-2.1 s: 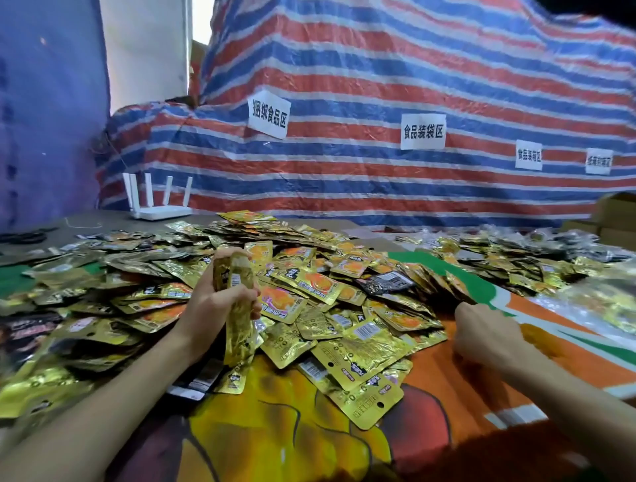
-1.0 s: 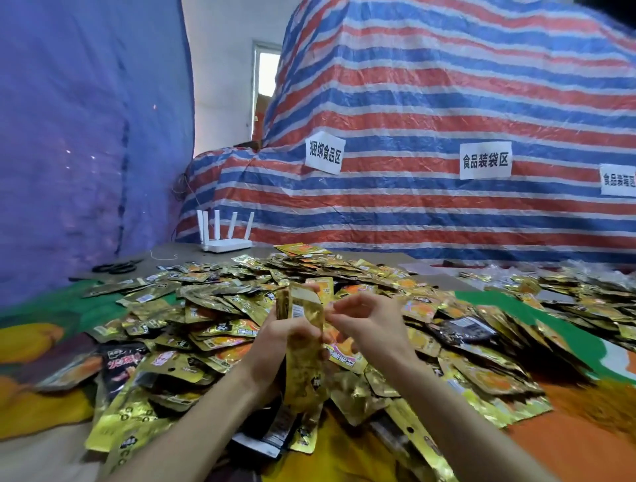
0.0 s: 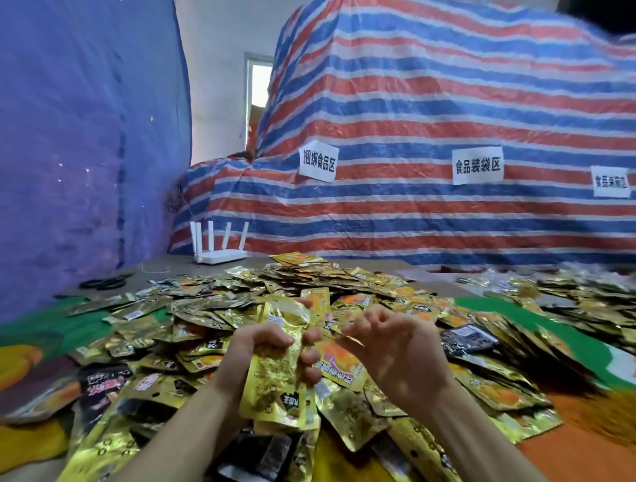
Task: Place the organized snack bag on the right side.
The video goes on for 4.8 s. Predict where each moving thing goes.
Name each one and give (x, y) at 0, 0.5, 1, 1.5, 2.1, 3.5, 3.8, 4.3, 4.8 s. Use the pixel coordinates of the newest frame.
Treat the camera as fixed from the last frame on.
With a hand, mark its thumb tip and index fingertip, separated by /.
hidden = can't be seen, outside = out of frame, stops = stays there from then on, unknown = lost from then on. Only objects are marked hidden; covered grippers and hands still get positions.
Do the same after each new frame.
stack of gold snack bags: (276, 366) (274, 342) (292, 333) (310, 352) (497, 313) (507, 333) stops
left hand: (297, 344)/(320, 314) (288, 298)/(261, 276) (283, 289)/(285, 290) (304, 300)/(313, 297) (331, 317)/(335, 316) (296, 437)/(271, 423) (271, 390)/(267, 389) (248, 411)/(248, 420) (285, 403)/(266, 407)
right hand: (373, 331)/(375, 328) (313, 356)/(326, 312) (283, 369)/(301, 314) (306, 345)/(308, 332) (501, 316)/(509, 307) outside/(387, 419) outside/(381, 423) (384, 467)/(346, 403) outside/(330, 402)

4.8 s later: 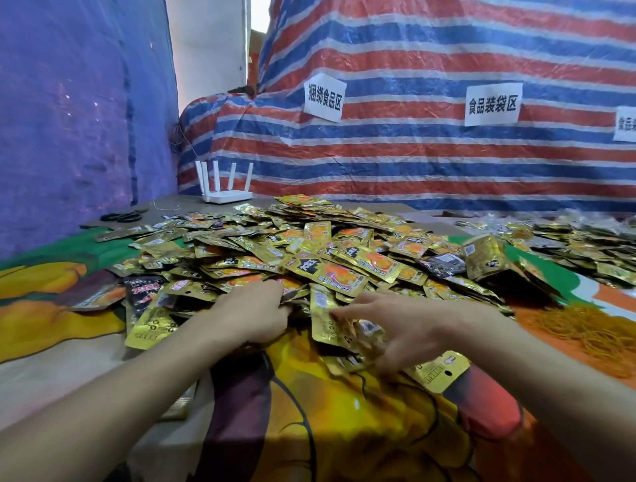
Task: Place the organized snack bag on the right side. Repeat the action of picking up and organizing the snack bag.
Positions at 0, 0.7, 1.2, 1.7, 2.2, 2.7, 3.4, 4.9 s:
stack of gold and black snack bags: hidden (240, 309) (279, 279) (273, 250) (309, 275) (329, 278) (321, 286) (305, 280)
left hand: (291, 304)/(277, 307) (249, 276)/(243, 280) (290, 298)/(287, 281) (291, 221)/(290, 227) (325, 273)/(329, 272) (316, 247)/(346, 256) (345, 298)/(348, 283) (323, 288)/(341, 268)
right hand: (371, 358)/(328, 304) (343, 360)/(310, 323) (351, 330)/(331, 315) (356, 250)/(353, 238) (322, 275)/(319, 267) (320, 282)/(319, 273) (490, 285)/(480, 279) (347, 269)/(345, 273)

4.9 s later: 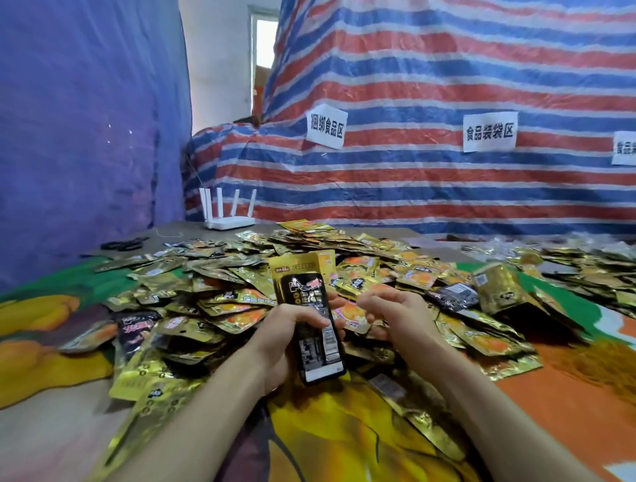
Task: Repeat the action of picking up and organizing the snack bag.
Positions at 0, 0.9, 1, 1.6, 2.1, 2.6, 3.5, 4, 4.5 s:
stack of gold and black snack bags: (309, 318) (300, 313) (300, 314) (278, 284) (310, 285) (314, 298) (433, 263) hidden hidden
left hand: (328, 327)/(347, 304) (320, 313)/(334, 281) (321, 310)/(334, 281) (303, 276)/(316, 257) (326, 280)/(345, 265) (324, 285)/(348, 262) (359, 297)/(361, 295) (345, 326)/(349, 316) (272, 360)/(272, 341)
right hand: (354, 305)/(352, 309) (391, 296)/(390, 306) (398, 290)/(393, 296) (303, 336)/(322, 275) (312, 327)/(331, 267) (363, 303)/(323, 284) (444, 267)/(445, 264) unknown

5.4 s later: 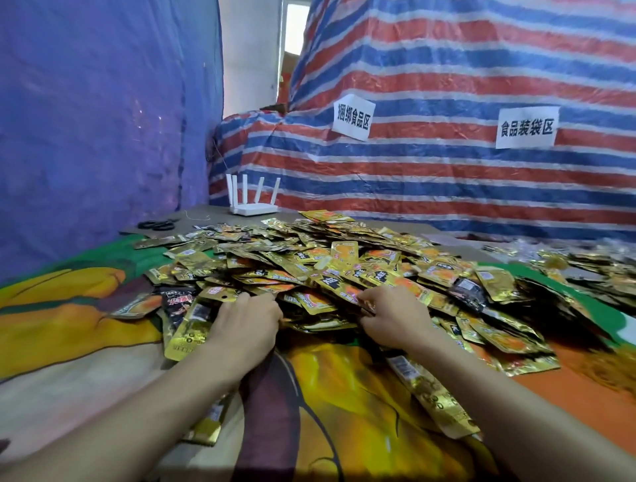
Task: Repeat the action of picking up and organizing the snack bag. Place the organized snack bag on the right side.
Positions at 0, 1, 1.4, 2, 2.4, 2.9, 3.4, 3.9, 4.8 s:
stack of gold and orange snack bags: (350, 293) (347, 268) (337, 296) (344, 275) (350, 282) (337, 294) (341, 295) (333, 308) (352, 285)
yellow snack bag with black logo: hidden (295, 329) (284, 333) (278, 307) (274, 289) (269, 264) (280, 321) stops
left hand: (271, 314)/(277, 318) (278, 242)/(273, 261) (282, 250)/(268, 266) (317, 280)/(301, 254) (322, 278)/(314, 269) (311, 258)/(272, 261) (289, 254)/(270, 250) (348, 303)/(348, 282) (368, 312)/(370, 274)
right hand: (367, 315)/(359, 309) (362, 249)/(357, 260) (327, 308)/(338, 274) (350, 266)/(335, 261) (344, 266)/(334, 264) (317, 291)/(322, 275) (336, 299)/(343, 274) (349, 311)/(330, 271) (466, 316)/(456, 317)

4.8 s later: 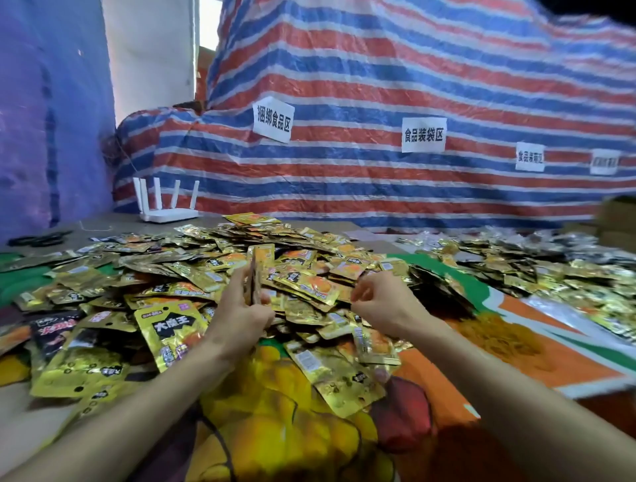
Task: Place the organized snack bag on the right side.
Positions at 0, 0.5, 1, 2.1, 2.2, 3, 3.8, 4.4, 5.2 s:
stack of gold and orange snack bags: (254, 288) (235, 323) (234, 322) (252, 321) (250, 317) (218, 321) (197, 295) (209, 287) (368, 255)
left hand: (271, 312)/(271, 276) (251, 332)/(260, 297) (246, 329)/(255, 299) (266, 336)/(280, 301) (265, 329)/(278, 299) (234, 321)/(271, 288) (214, 280)/(213, 269) (215, 272)/(240, 265) (238, 279)/(247, 279)
right hand: (360, 304)/(352, 306) (473, 333)/(471, 331) (475, 331)/(477, 334) (317, 297)/(315, 296) (282, 298)/(283, 300) (274, 302)/(273, 307) (259, 313)/(259, 283) (199, 317)/(223, 271) (365, 268)/(382, 247)

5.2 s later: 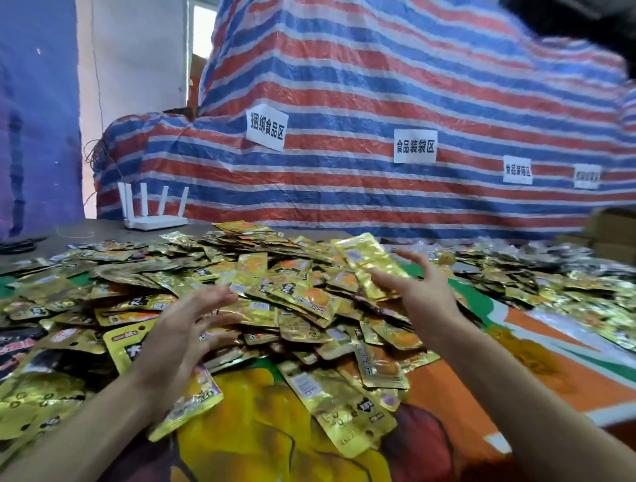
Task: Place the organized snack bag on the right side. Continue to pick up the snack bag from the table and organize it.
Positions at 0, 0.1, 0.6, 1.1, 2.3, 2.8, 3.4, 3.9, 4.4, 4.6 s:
stack of gold and orange snack bags: (372, 265) (418, 251) (429, 274) hidden hidden hidden hidden hidden hidden hidden
yellow snack bag with black logo: (149, 363) (149, 363) (149, 363) (149, 363) (132, 332) (200, 336) (192, 286) (206, 286) (222, 309) (214, 308)
bunch of small gold snack bags: hidden hidden hidden hidden (283, 293) (275, 298) (286, 278) (315, 270) (311, 273) (287, 273)
left hand: (227, 291)/(237, 291) (243, 305)/(247, 299) (266, 337)/(267, 323) (247, 334)/(248, 312) (168, 312)/(118, 280) (225, 324)/(227, 297) (215, 272)/(207, 261) (209, 271)/(204, 259) (211, 285)/(226, 281) (204, 282)/(218, 278)
right hand: (370, 279)/(387, 256) (412, 257)/(430, 248) (427, 268)/(443, 276) (322, 307)/(319, 274) (272, 305)/(289, 292) (273, 319)/(276, 288) (293, 285)/(291, 295) (327, 250)/(322, 266) (323, 267)/(312, 274) (298, 287)/(299, 280)

